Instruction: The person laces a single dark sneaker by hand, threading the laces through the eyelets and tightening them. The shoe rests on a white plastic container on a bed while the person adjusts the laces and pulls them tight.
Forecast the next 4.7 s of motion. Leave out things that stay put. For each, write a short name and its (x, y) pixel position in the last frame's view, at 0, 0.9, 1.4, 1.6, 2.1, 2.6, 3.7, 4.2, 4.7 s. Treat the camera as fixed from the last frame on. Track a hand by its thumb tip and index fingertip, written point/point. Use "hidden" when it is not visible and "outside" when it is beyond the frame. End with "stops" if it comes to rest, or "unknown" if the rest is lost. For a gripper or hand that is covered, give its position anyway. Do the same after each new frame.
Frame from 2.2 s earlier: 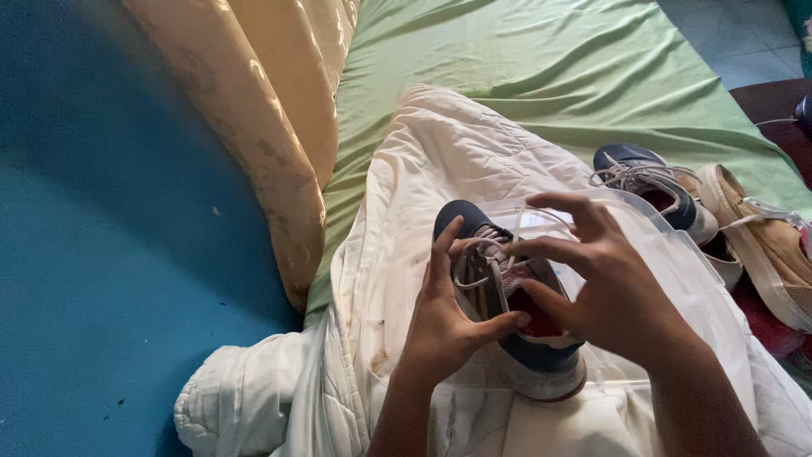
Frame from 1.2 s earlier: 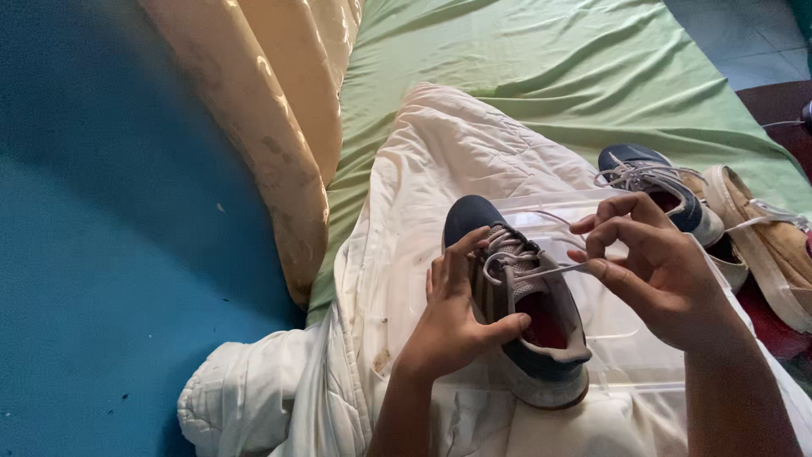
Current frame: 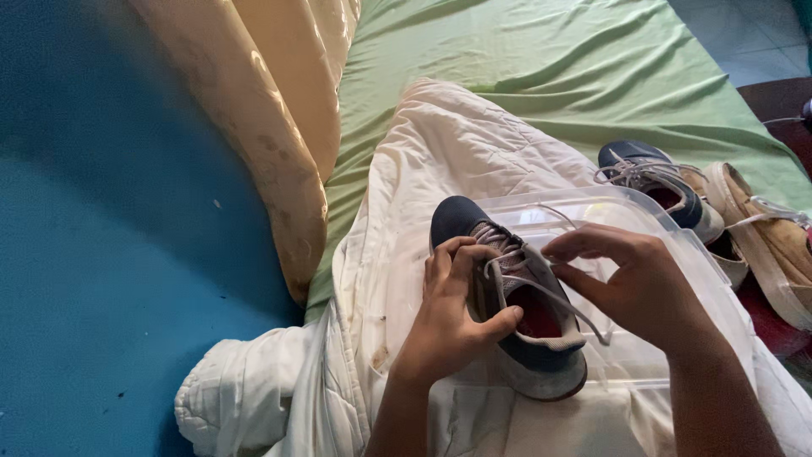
right hand: (551, 270)/(549, 246) (554, 266)/(546, 247) (547, 249)/(553, 256) (552, 244)/(563, 261) (551, 258)/(553, 251) (555, 248)/(547, 252) (535, 297)/(528, 280) (527, 303)/(528, 284) (526, 298)/(522, 278)

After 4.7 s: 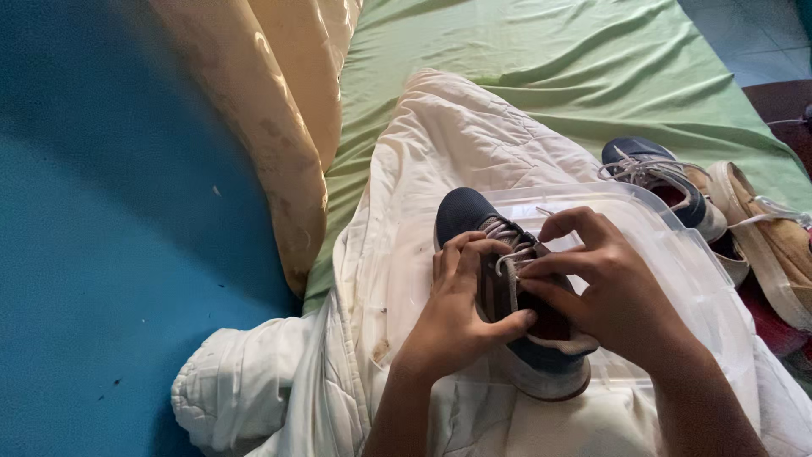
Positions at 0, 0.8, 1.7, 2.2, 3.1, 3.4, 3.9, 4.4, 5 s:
left hand: (529, 324)/(504, 249) (524, 317)/(503, 254) (528, 313)/(528, 286) (471, 248)/(484, 255) (416, 241)/(459, 235) (469, 267)/(504, 261) (502, 295)/(498, 233) (509, 304)/(498, 248) (516, 304)/(504, 270)
right hand: (531, 294)/(528, 274) (537, 306)/(535, 284) (561, 263)/(562, 262) (562, 273)/(561, 274) (576, 271)/(563, 251) (594, 257)/(573, 248) (592, 251)/(583, 228) (540, 284)/(531, 247) (547, 289)/(539, 245)

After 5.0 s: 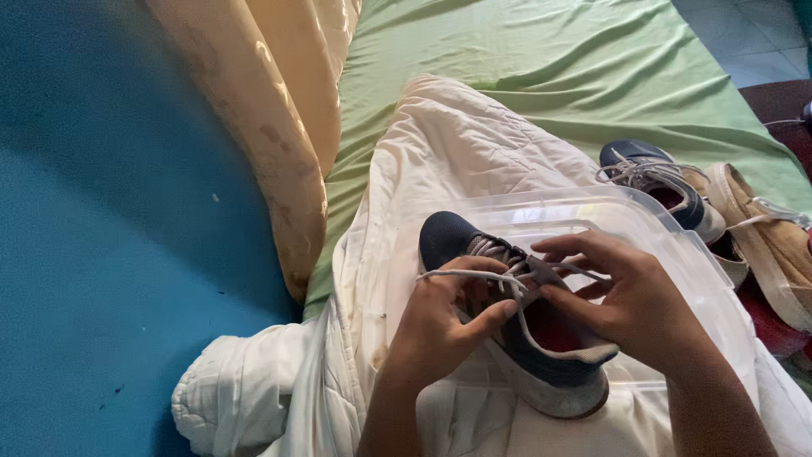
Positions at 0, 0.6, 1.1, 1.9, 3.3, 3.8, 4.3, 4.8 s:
dark navy sneaker: (515, 312) (514, 316) (527, 300) (502, 293) (479, 296) (500, 281) (487, 276) (480, 284)
light gray shoelace: (500, 264) (497, 267) (492, 256) (492, 256) (496, 263) (503, 245) (509, 252) (504, 256)
left hand: (514, 308)/(502, 275) (520, 323)/(498, 279) (515, 328)/(493, 274) (497, 292)/(495, 262) (518, 300)/(517, 270) (470, 262)/(432, 214) (493, 264)/(489, 255) (486, 266)/(483, 255)
right hand: (546, 293)/(537, 249) (563, 278)/(550, 249) (536, 324)/(555, 298) (576, 303)/(568, 280) (526, 285)/(520, 260) (643, 208)/(612, 208) (555, 272)/(577, 223) (539, 277)/(590, 192)

